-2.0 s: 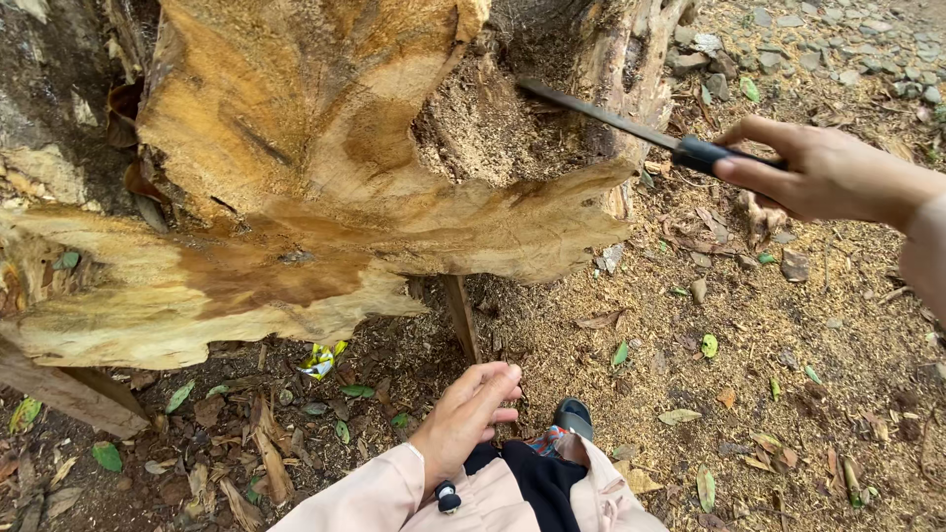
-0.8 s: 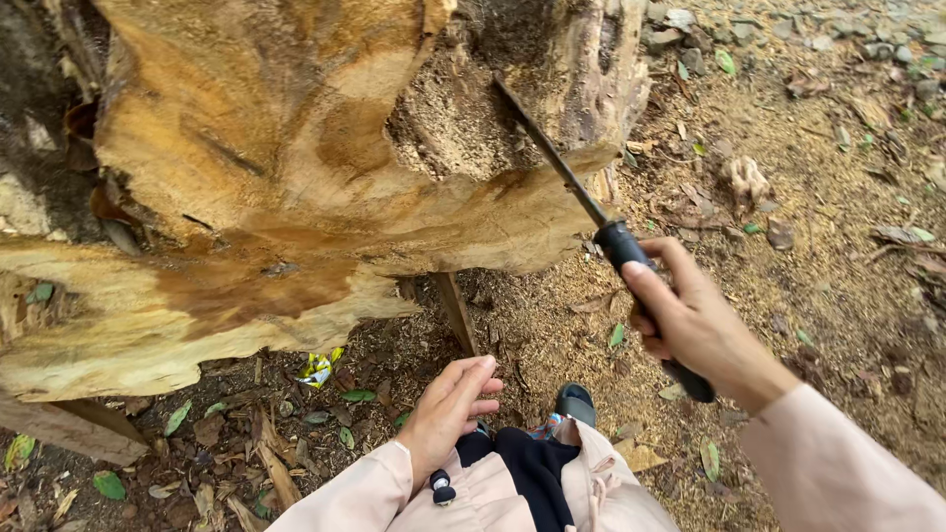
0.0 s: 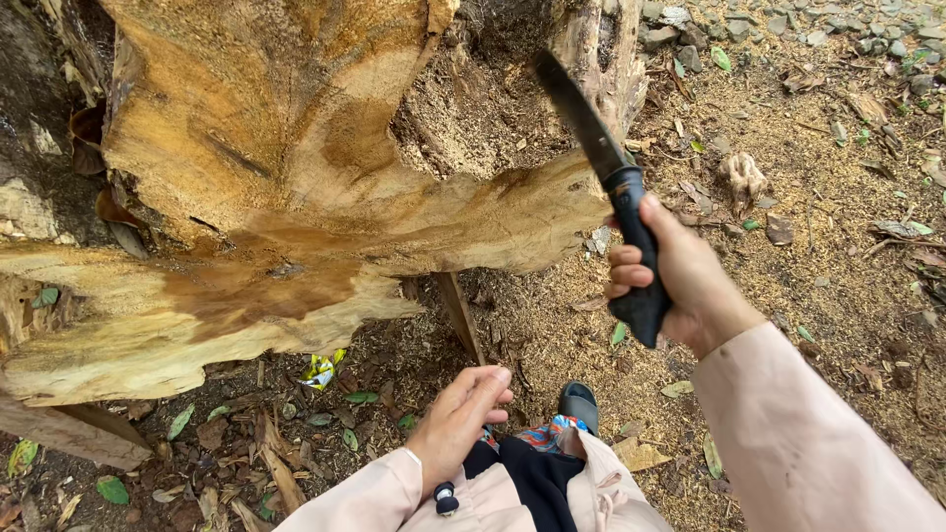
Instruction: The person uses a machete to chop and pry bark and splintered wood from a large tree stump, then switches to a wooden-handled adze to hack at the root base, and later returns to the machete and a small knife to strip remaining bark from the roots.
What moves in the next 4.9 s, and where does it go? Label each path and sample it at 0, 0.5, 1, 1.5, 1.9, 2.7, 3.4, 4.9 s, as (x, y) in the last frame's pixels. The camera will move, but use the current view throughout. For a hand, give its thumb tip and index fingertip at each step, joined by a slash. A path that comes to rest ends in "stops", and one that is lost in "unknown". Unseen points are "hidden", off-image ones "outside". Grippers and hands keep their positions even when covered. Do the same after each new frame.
black-handled machete: (609, 160) (615, 165) (619, 161) (640, 113) (666, 146) (748, 262) (679, 212) (709, 247)
left hand: (497, 378)/(504, 377) (492, 378)/(502, 375) (494, 378)/(500, 375) (496, 372)/(489, 356) (545, 394)/(530, 374) (658, 485)/(623, 458) (629, 477)/(596, 452) (686, 447)/(635, 417)
right hand: (653, 202)/(614, 226) (668, 206)/(627, 235) (674, 195)/(634, 228) (690, 152)/(659, 179) (730, 170)/(725, 189) (844, 295)/(797, 285) (737, 263)/(748, 231) (749, 270)/(747, 280)

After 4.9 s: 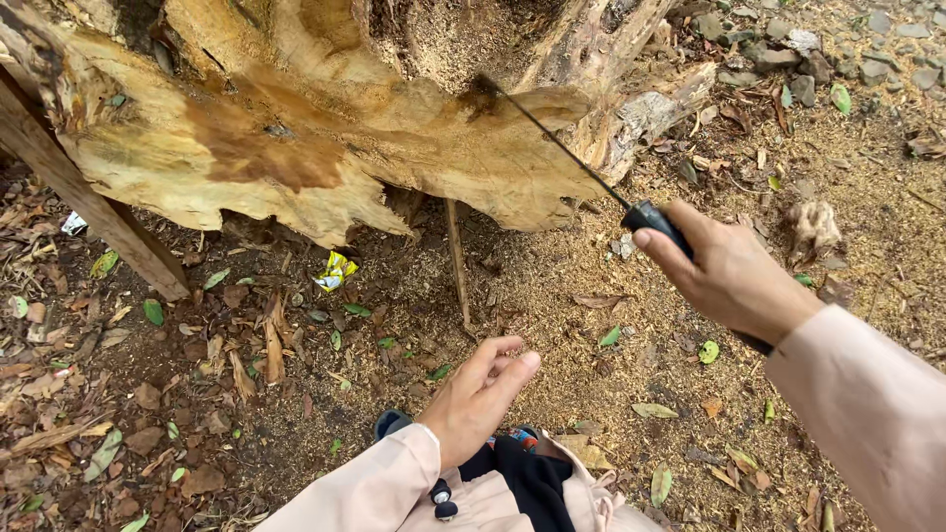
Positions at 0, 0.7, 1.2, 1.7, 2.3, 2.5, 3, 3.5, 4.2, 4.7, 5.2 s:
black-handled machete: (618, 198) (464, 166) (434, 179) (451, 169) (449, 181) (454, 191) (458, 206) (456, 192) (466, 232) (451, 145) (491, 182)
left hand: (527, 361)/(516, 344) (468, 276)/(488, 318) (433, 310)/(432, 334) (471, 312)/(474, 322) (486, 340)/(483, 338) (503, 385)/(511, 369) (509, 397)/(487, 347) (541, 337)/(546, 318) (545, 390)/(558, 370) (521, 300)/(491, 274) (543, 336)/(538, 349)
right hand: (642, 225)/(651, 244) (491, 188)/(455, 217) (454, 203)/(421, 234) (481, 190)/(447, 226) (450, 200)/(447, 237) (445, 251)/(453, 261) (458, 241)/(460, 263) (451, 234)/(483, 226) (461, 268)/(492, 262) (466, 139)/(447, 181) (521, 196)/(492, 234)

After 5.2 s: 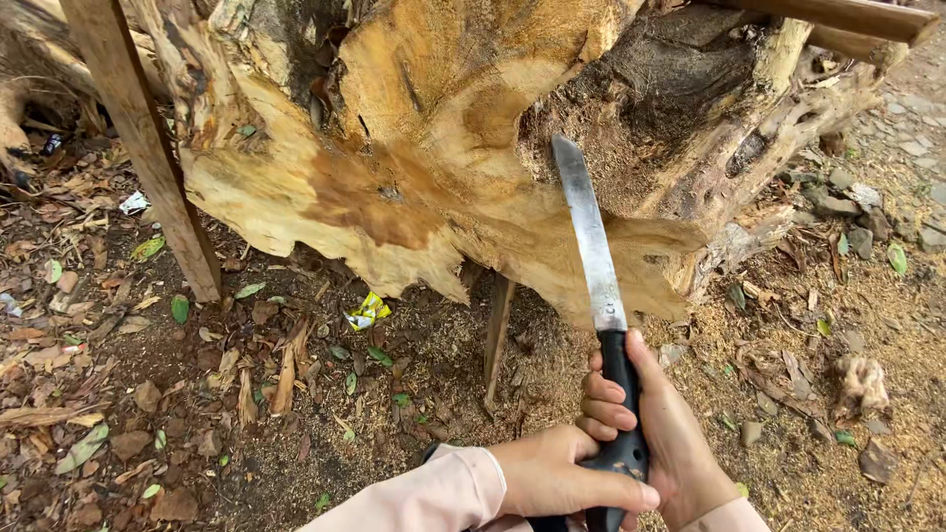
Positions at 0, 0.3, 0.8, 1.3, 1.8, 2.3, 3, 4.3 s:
black-handled machete: (608, 307) (584, 250) (629, 267) (614, 268) (595, 278) (617, 256) (629, 246) (682, 232)
left hand: (645, 496)/(628, 503) (607, 375)/(602, 403) (660, 390)/(653, 423) (654, 434)/(634, 428) (630, 438)/(607, 422) (669, 418)/(649, 417) (646, 396)/(614, 388) (695, 432)/(642, 397)
right hand: (636, 329)/(598, 360) (606, 263)/(575, 293) (640, 289)/(611, 316) (628, 288)/(606, 317) (611, 297)/(592, 325) (597, 285)/(603, 309) (633, 265)/(612, 292) (673, 261)/(698, 247)

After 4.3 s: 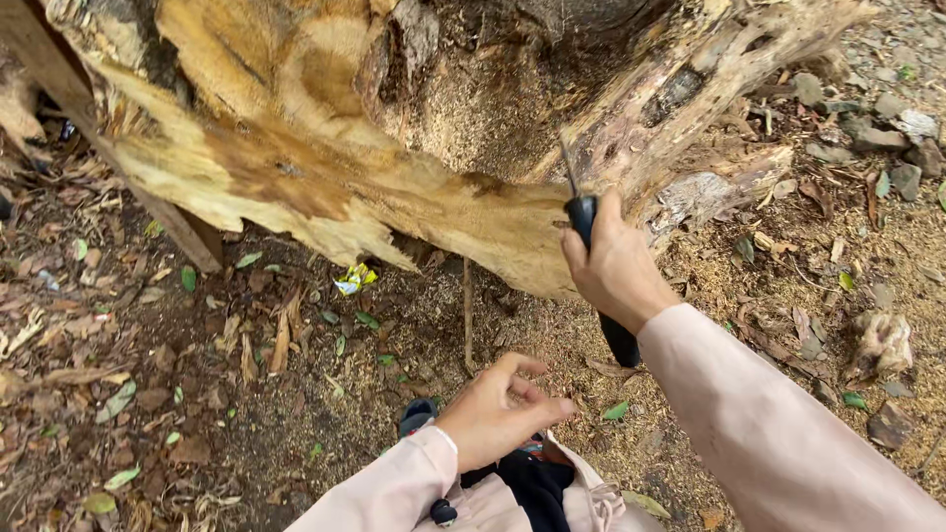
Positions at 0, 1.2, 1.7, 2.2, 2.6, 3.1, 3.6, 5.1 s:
black-handled machete: (576, 195) (648, 296) (569, 376) (648, 260) (752, 145) (656, 146) (649, 165) (641, 173)
left hand: (567, 409)/(541, 370) (528, 530)/(505, 481) outside (634, 478)/(611, 448) (839, 324)/(789, 333) (745, 256)/(728, 287) (767, 291)/(756, 298) (766, 292)/(736, 302)
right hand: (565, 227)/(597, 210) (660, 347)/(685, 312) (596, 431)/(614, 401) (669, 315)/(681, 299) (781, 155)/(742, 194) (690, 152)/(662, 192) (685, 174)/(668, 211) (681, 174)/(669, 215)

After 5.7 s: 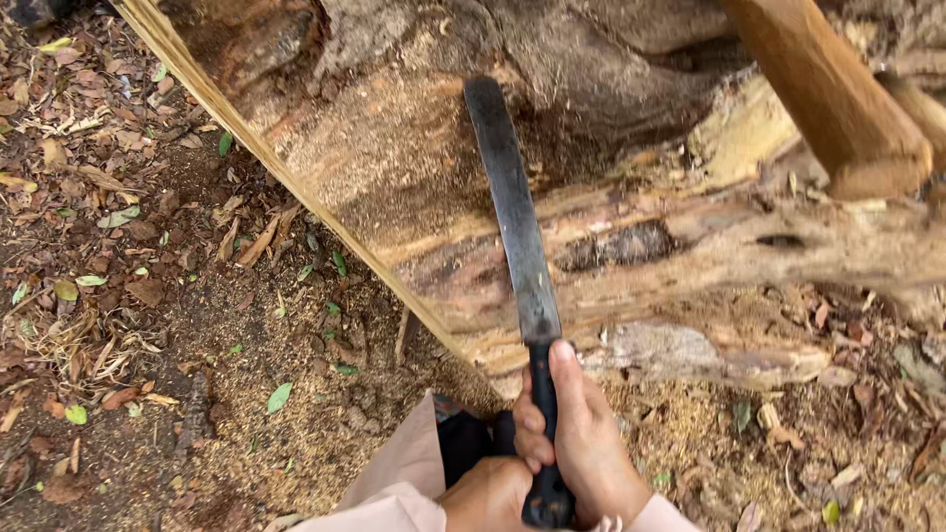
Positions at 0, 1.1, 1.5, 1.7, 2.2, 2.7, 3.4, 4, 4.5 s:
black-handled machete: (538, 316) (577, 309) (578, 305) (579, 306) (568, 304) (585, 285) (618, 279) (541, 64) (567, 75)
left hand: outside/(530, 511) outside/(601, 525) (625, 529)/(595, 516) (628, 529)/(595, 504) outside/(600, 494) (671, 519)/(658, 504) (695, 506)/(652, 474) outside outside/(511, 502)
right hand: (568, 348)/(526, 388) (592, 345)/(572, 381) (593, 344)/(576, 378) (593, 343)/(574, 378) (587, 342)/(567, 380) (584, 319)/(609, 347) (626, 309)/(611, 343) (491, 110)/(541, 78) (554, 159)/(593, 120)

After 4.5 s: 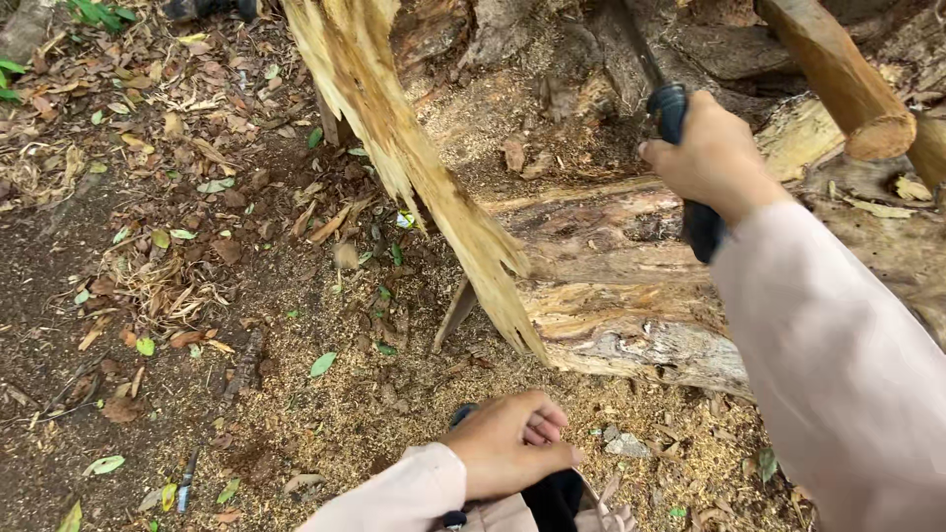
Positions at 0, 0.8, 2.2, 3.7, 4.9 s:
black-handled machete: (658, 83) (565, 344) (592, 384) (638, 203) (735, 43)
left hand: (575, 459)/(555, 432) (582, 517)/(566, 507) outside outside (529, 425)/(519, 425)
right hand: (636, 147)/(672, 121) (638, 423)/(646, 380) (620, 475)/(638, 440) (638, 250)/(642, 269) (704, 71)/(707, 68)

